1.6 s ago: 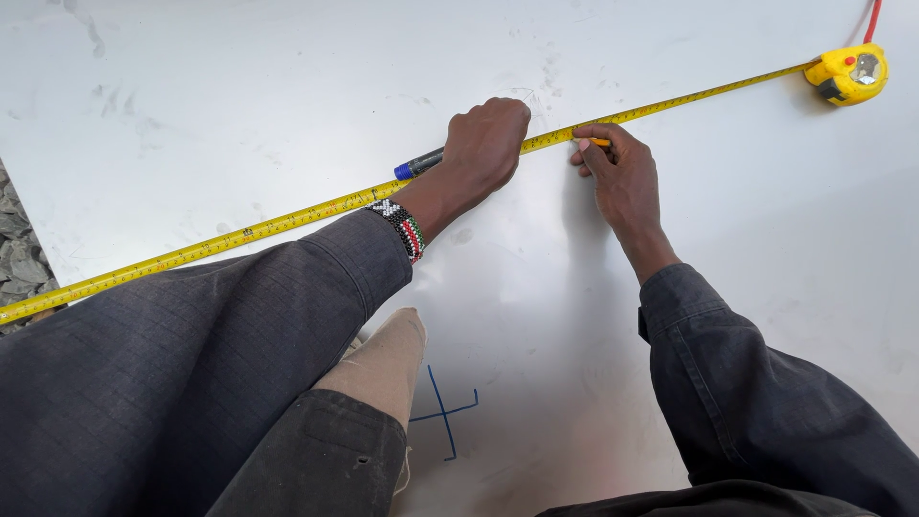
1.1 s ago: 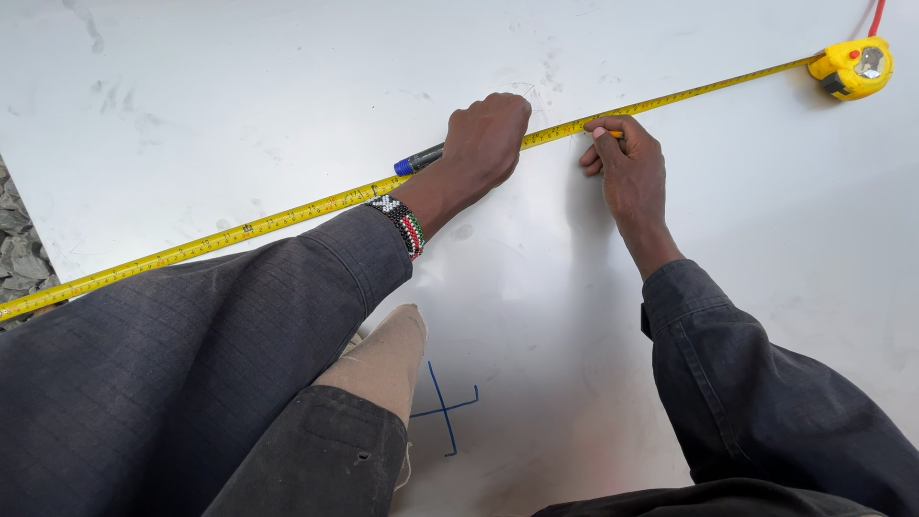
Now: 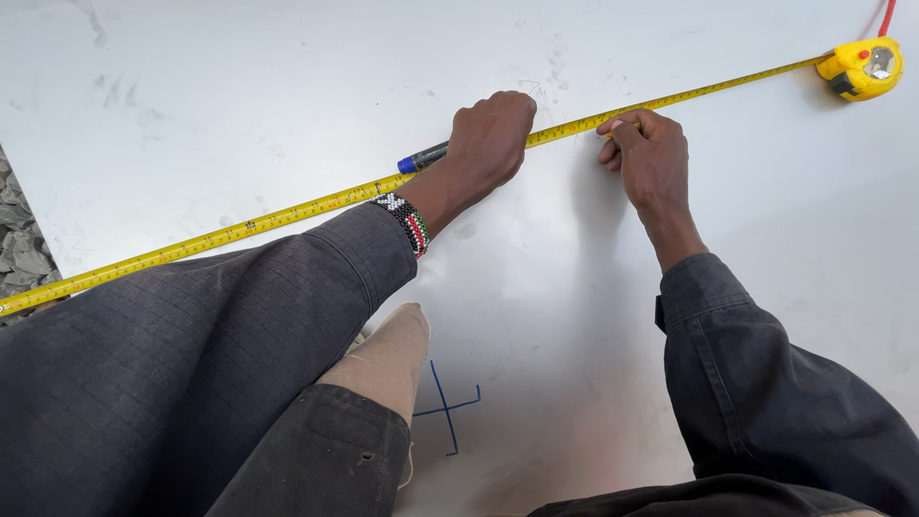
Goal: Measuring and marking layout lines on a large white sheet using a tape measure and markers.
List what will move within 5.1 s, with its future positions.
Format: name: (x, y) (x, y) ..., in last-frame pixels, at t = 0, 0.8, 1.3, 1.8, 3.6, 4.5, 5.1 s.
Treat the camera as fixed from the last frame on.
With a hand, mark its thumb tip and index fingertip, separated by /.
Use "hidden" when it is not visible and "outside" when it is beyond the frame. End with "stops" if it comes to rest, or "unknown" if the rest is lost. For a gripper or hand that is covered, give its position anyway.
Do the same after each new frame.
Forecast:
yellow tape measure: (863, 69) (859, 73) (855, 73) (761, 77) hidden outside outside
blue-capped marker: (424, 158) (423, 159) (424, 163) hidden hidden outside outside
short yellow pencil: (626, 126) (650, 112) (704, 118) hidden hidden outside outside
left hand: (493, 142)/(513, 139) (486, 141)/(509, 135) (485, 146)/(508, 141) (411, 127)/(439, 126) outside outside outside
right hand: (617, 132)/(596, 142) (642, 114)/(618, 118) (693, 148)/(676, 129) (731, 99)/(789, 59) unknown

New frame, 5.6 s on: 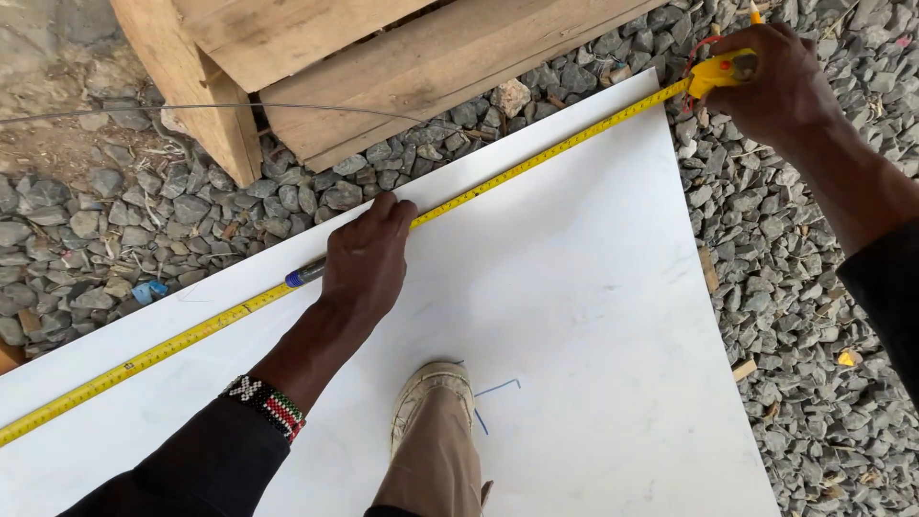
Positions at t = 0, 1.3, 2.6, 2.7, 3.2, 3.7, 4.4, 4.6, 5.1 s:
yellow tape measure: (718, 73) (778, 70) (795, 62) stops
blue-capped marker: (306, 273) (394, 226) (416, 228) stops
short yellow pencil: (755, 16) (719, 125) (692, 169) (693, 170) (694, 170) (695, 169) (691, 103) stops
left hand: (388, 238)/(396, 224) (474, 171)/(486, 168) (501, 164)/(504, 152) stops
right hand: (708, 104)/(711, 56) (743, 116)/(706, 117) (687, 158)/(675, 158) (687, 159)/(676, 158) (688, 158)/(676, 158) (687, 158)/(674, 157) (685, 103)/(668, 99) (681, 102)/(665, 98) (678, 89)/(662, 96)

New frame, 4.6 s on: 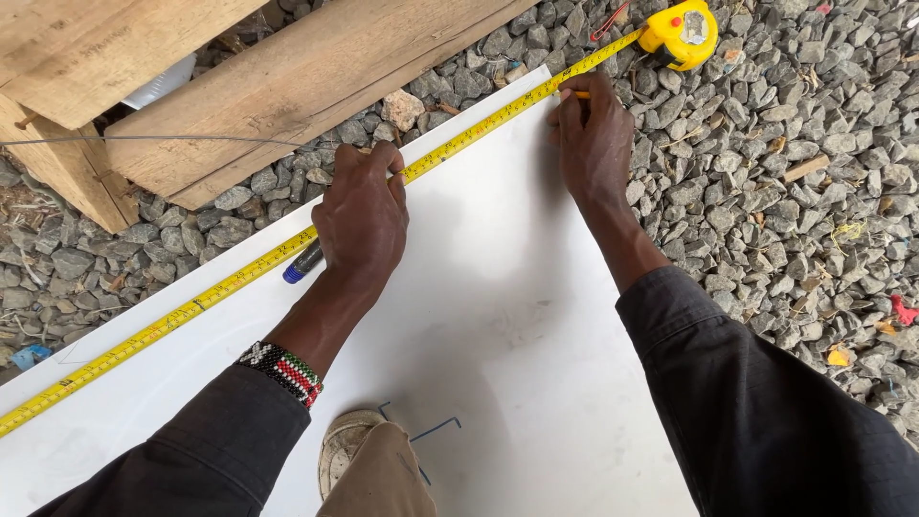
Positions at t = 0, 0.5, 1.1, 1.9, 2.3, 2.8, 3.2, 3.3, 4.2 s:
yellow tape measure: (681, 36) (680, 32) (677, 34) (675, 33) (631, 45) (666, 31) (678, 32) (676, 33) (672, 37)
blue-capped marker: (303, 263) (304, 259) (305, 261) (304, 261) (291, 269) (277, 280) (168, 374) (168, 376) (166, 322)
short yellow pencil: (582, 95) (582, 92) (583, 90) (654, 86) (614, 46) hidden hidden hidden hidden
left hand: (396, 180)/(397, 171) (395, 180)/(395, 170) (400, 177)/(398, 171) (398, 178)/(397, 174) (388, 189)/(385, 183) (374, 204)/(372, 193) (249, 266)/(253, 255) (248, 268)/(254, 259) (199, 297)/(202, 287)
right hand: (572, 96)/(559, 94) (579, 85)/(565, 95) (571, 86)/(559, 89) (649, 93)/(634, 81) (621, 56)/(604, 31) (558, 73)/(552, 74) (586, 68)/(585, 65) (584, 69)/(585, 65) (573, 75)/(569, 72)

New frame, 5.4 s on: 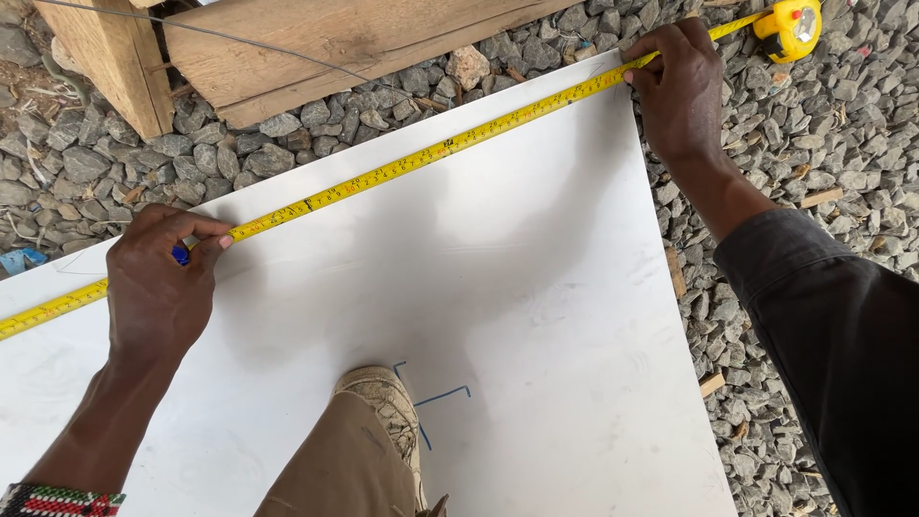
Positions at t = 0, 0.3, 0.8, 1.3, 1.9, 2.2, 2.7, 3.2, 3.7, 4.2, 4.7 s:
yellow tape measure: (790, 29) (789, 28) (796, 27) (814, 29) (814, 40) (815, 41) (815, 45) (816, 44) (814, 43) (827, 14) outside
blue-capped marker: (181, 254) (191, 253) (242, 237) (245, 286) (244, 286) (255, 268) (257, 263) (254, 266) (251, 264) (251, 261) (259, 257)
left hand: (216, 237)/(227, 230) (227, 237)/(239, 230) (267, 220)/(282, 218) (327, 194)/(344, 193) (324, 194)/(345, 190) (342, 183)/(359, 184) (348, 174)/(366, 177) (344, 178)/(361, 179) (341, 180)/(360, 178) (342, 176)/(359, 175) (348, 185)/(365, 182)
right hand: (632, 68)/(629, 61) (638, 64)/(637, 57) (643, 58)/(633, 45) (647, 46)/(643, 40) (632, 65)/(636, 62) (638, 67)/(651, 60) (627, 68)/(635, 67) (624, 68)/(630, 70) (623, 69)/(627, 69) (796, 48)/(818, 40) (795, 48)/(853, 40)

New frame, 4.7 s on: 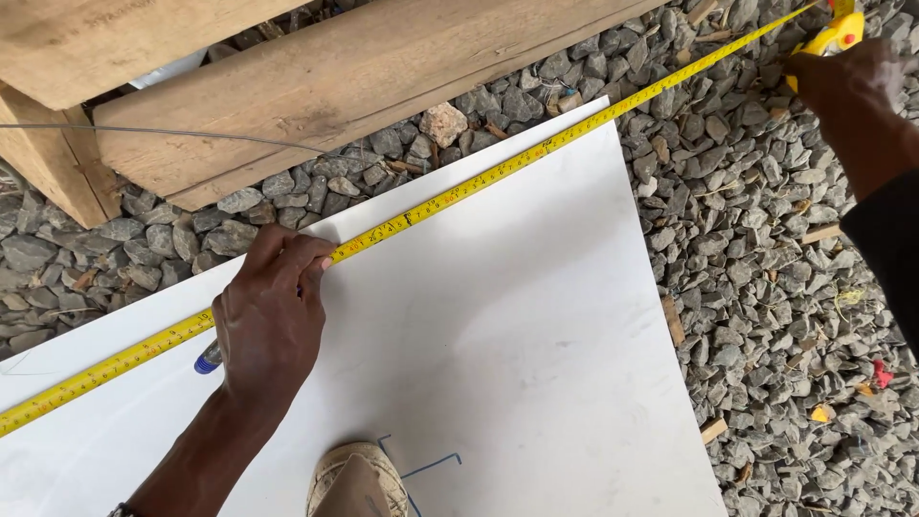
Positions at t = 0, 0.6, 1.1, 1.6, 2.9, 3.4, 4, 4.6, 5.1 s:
yellow tape measure: (834, 36) (874, 102) (888, 111) (897, 113) (867, 122) (459, 186) (395, 212) (289, 267) (276, 263)
blue-capped marker: (210, 358) (204, 354) (210, 350) (214, 349) (214, 348) (217, 347) (219, 336) outside outside
short yellow pencil: hidden (746, 48) (627, 73) (630, 66) hidden hidden hidden hidden hidden
left hand: (309, 260)/(327, 260) (301, 253)/(321, 254) (299, 245)/(321, 247) (304, 246)/(322, 247) (307, 246)/(321, 248) (311, 249)/(324, 249) (317, 238)/(321, 248) (53, 364)/(34, 350) outside
right hand: (790, 70)/(851, 61) (728, 103)/(727, 66) (617, 102)/(612, 93) (619, 95)/(614, 89) (616, 130)/(613, 112) (592, 146)/(585, 124) (463, 180)/(468, 172) (460, 180)/(462, 171) (462, 182)/(460, 174)

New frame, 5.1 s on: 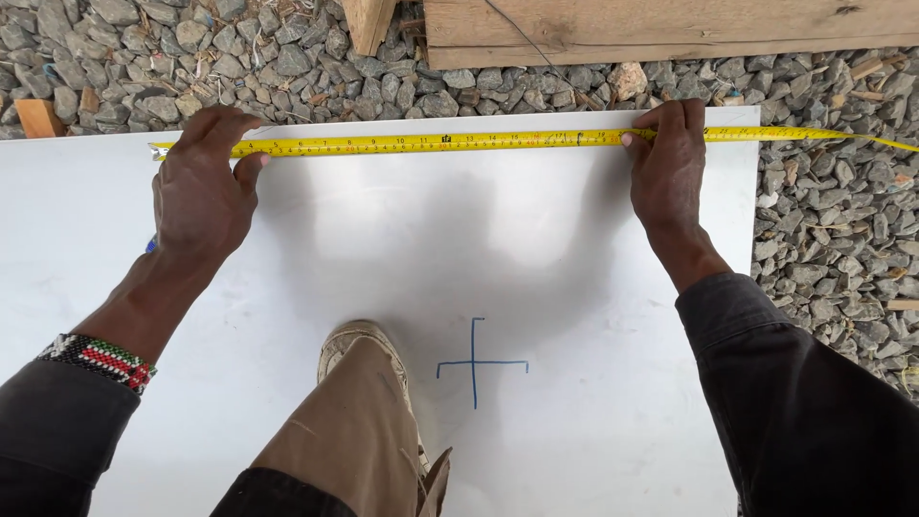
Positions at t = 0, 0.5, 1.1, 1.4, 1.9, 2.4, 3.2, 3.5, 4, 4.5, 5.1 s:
yellow tape measure: (481, 141) (482, 152) (477, 150) (469, 152) stops
blue-capped marker: (152, 244) (242, 185) (246, 178) hidden hidden hidden hidden hidden hidden hidden (145, 242)
short yellow pencil: hidden hidden hidden hidden hidden hidden hidden hidden hidden (652, 111) (612, 158)
left hand: (252, 161)/(256, 130) (255, 171)/(277, 159) (283, 172)/(282, 157) (279, 170)/(285, 156) (253, 172)/(270, 160) (242, 175)/(244, 168) (230, 168)/(246, 165) (228, 168)/(244, 165) (232, 167)/(243, 166) (234, 168)/(244, 167) (225, 166)/(245, 167)
right hand: (634, 139)/(642, 127) (634, 138)/(639, 126) (631, 137)/(638, 128) (630, 139)/(637, 129) (628, 139)/(637, 130) (626, 143)/(634, 130) (622, 142)/(630, 131) (623, 142)/(630, 132) (625, 142)/(632, 132) (629, 142)/(633, 131) (591, 151)/(587, 153)

